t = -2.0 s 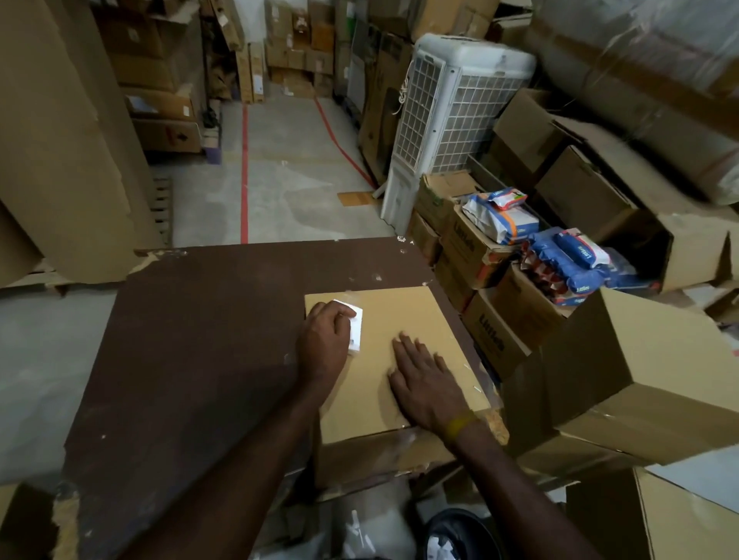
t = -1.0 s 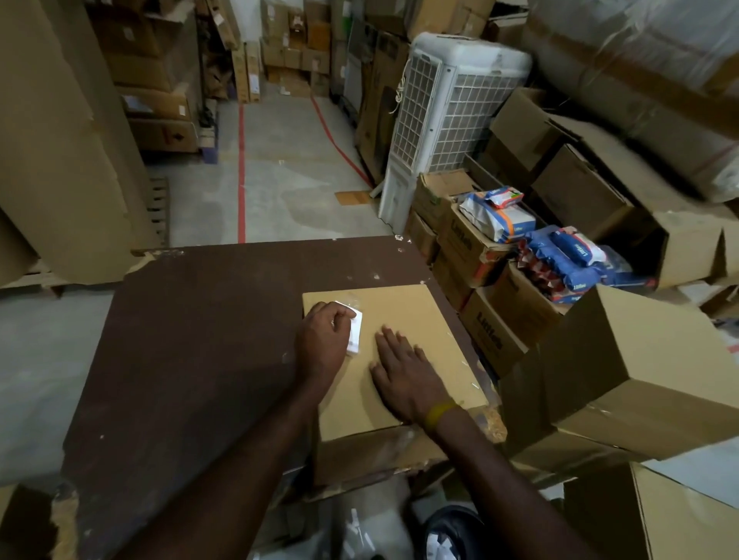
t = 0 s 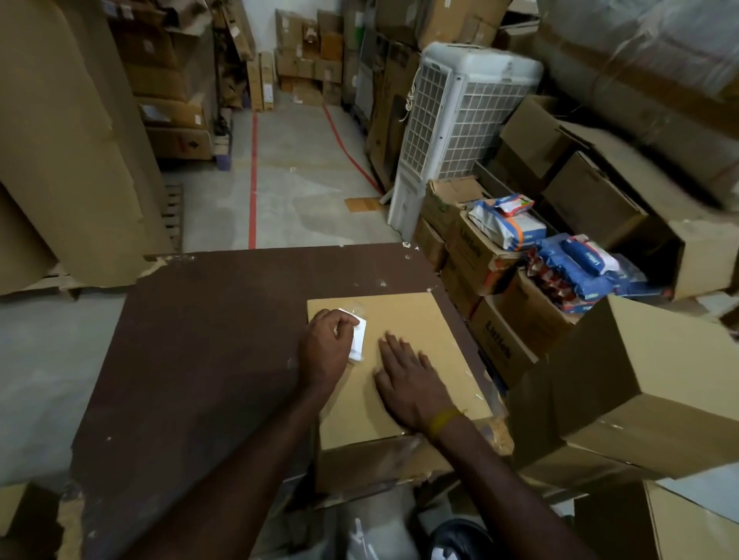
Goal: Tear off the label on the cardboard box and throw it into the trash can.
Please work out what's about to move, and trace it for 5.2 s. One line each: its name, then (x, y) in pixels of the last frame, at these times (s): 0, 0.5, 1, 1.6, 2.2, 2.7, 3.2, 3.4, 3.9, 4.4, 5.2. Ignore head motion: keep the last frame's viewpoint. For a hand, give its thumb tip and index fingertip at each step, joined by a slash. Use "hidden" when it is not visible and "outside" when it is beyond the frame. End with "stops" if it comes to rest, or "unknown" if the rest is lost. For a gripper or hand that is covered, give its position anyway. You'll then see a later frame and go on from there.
brown cardboard box: (395, 379) (395, 379) (395, 379) (395, 379) (395, 379) (395, 379) (395, 379) (395, 379) (395, 379) (389, 380) (427, 409)
white barcode label with tape: (353, 334) (353, 333) (354, 333) (356, 335) (358, 337) (360, 338) (360, 336) (359, 336) (357, 336) (357, 335) (386, 387)
left hand: (344, 323)/(355, 324) (344, 324)/(355, 325) (344, 324)/(353, 325) (343, 326)/(353, 326) (344, 327)/(354, 327) (345, 323)/(353, 325) (342, 324)/(353, 326) (344, 325)/(355, 326) (344, 325)/(355, 326) (344, 327)/(355, 326) (381, 387)/(404, 377)
right hand: (376, 367)/(383, 335) (388, 365)/(396, 334) (389, 366)/(399, 334) (374, 372)/(382, 341) (369, 402)/(378, 362) (381, 411)/(392, 367) (386, 411)/(402, 370) (380, 365)/(401, 335) (403, 339)/(413, 315) (437, 339)/(456, 323) (489, 426)/(513, 398)

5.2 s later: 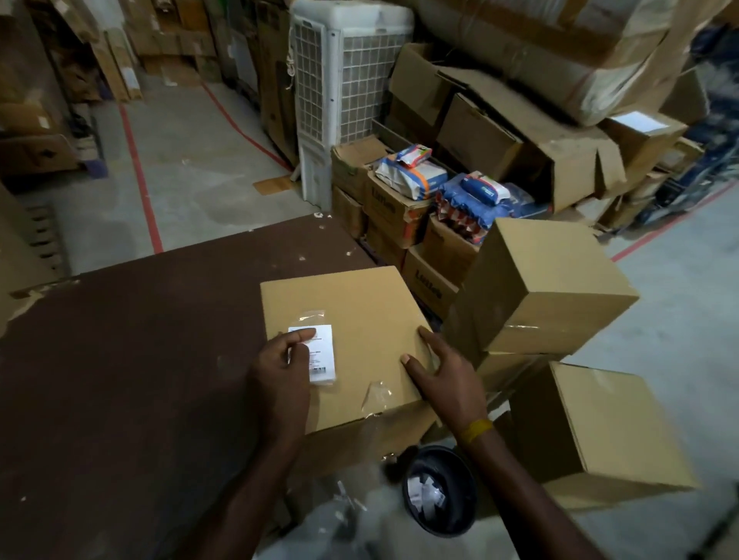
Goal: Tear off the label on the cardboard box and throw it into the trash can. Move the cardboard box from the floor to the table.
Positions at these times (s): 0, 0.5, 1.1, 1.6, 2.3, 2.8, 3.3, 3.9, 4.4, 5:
brown cardboard box: (349, 358) (652, 422) (712, 399) (591, 351) stops
white barcode label with tape: (315, 352) (563, 405) (605, 367) (487, 546) (427, 496) (427, 496) hidden hidden hidden hidden
left hand: (297, 351)/(314, 334) (615, 411)/(639, 399) (666, 379)/(669, 365) (504, 536)/(508, 524) (436, 529)/(429, 529) unknown
right hand: (404, 355)/(422, 326) (738, 458)/outside outside (529, 542)/(525, 550) (451, 531)/(449, 534) unknown

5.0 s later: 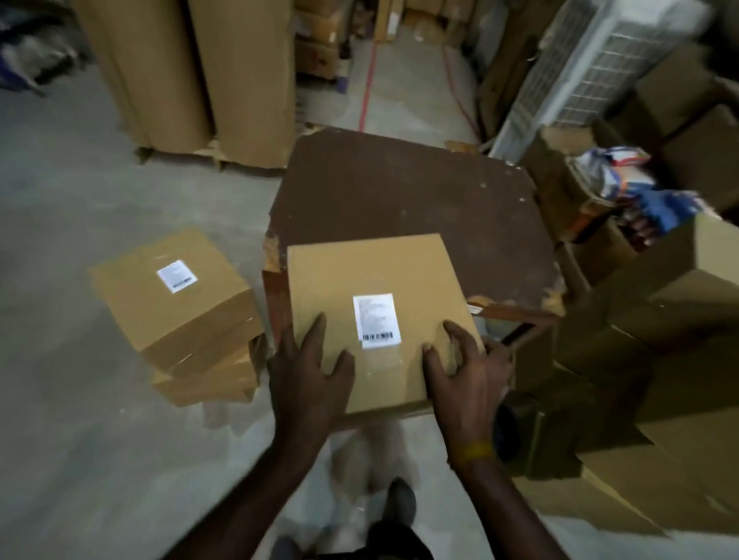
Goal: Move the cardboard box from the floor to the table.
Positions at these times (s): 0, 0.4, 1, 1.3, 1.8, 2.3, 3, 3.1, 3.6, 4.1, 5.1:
brown cardboard box: (379, 323) (432, 243) (463, 199) (471, 196) stops
left hand: (346, 351)/(320, 316) (405, 246)/(386, 217) (452, 192)/(437, 170) (448, 165)/(443, 150) (439, 163)/(440, 152) stops
right hand: (427, 347)/(448, 325) (475, 258)/(490, 247) (497, 195)/(501, 191) (468, 172)/(465, 164) (464, 169)/(464, 162) stops

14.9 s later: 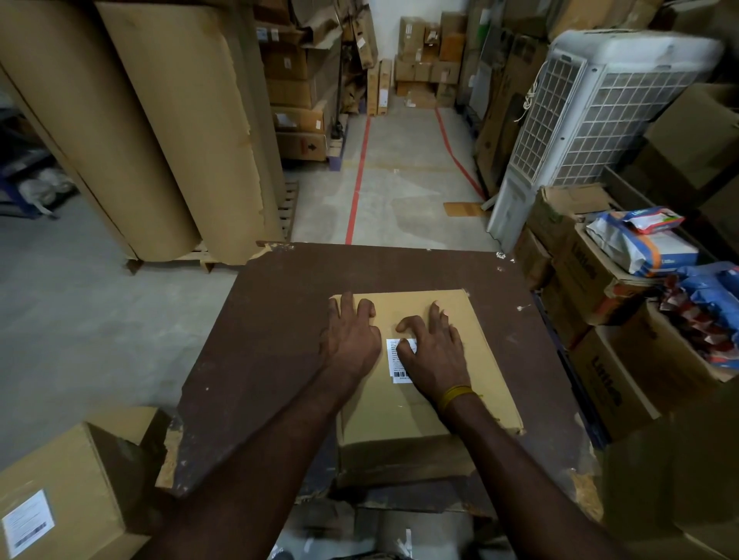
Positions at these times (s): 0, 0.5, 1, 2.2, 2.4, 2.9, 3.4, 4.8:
white barcode label with tape: (401, 360) (401, 360) (401, 360) (403, 360) (403, 360) (406, 356) (409, 357) (411, 347)
left hand: (368, 329)/(369, 312) (368, 328)/(370, 311) (369, 327)/(370, 310) (370, 323)/(370, 307) (370, 324)/(371, 308) (369, 326)/(371, 312) (397, 350)/(394, 347) (405, 342)/(404, 337)
right hand: (403, 340)/(403, 325) (402, 340)/(403, 318) (403, 341)/(401, 318) (410, 334)/(409, 327) (412, 329)/(411, 328) (423, 323)/(420, 325) (410, 333)/(418, 306) (424, 343)/(433, 367)

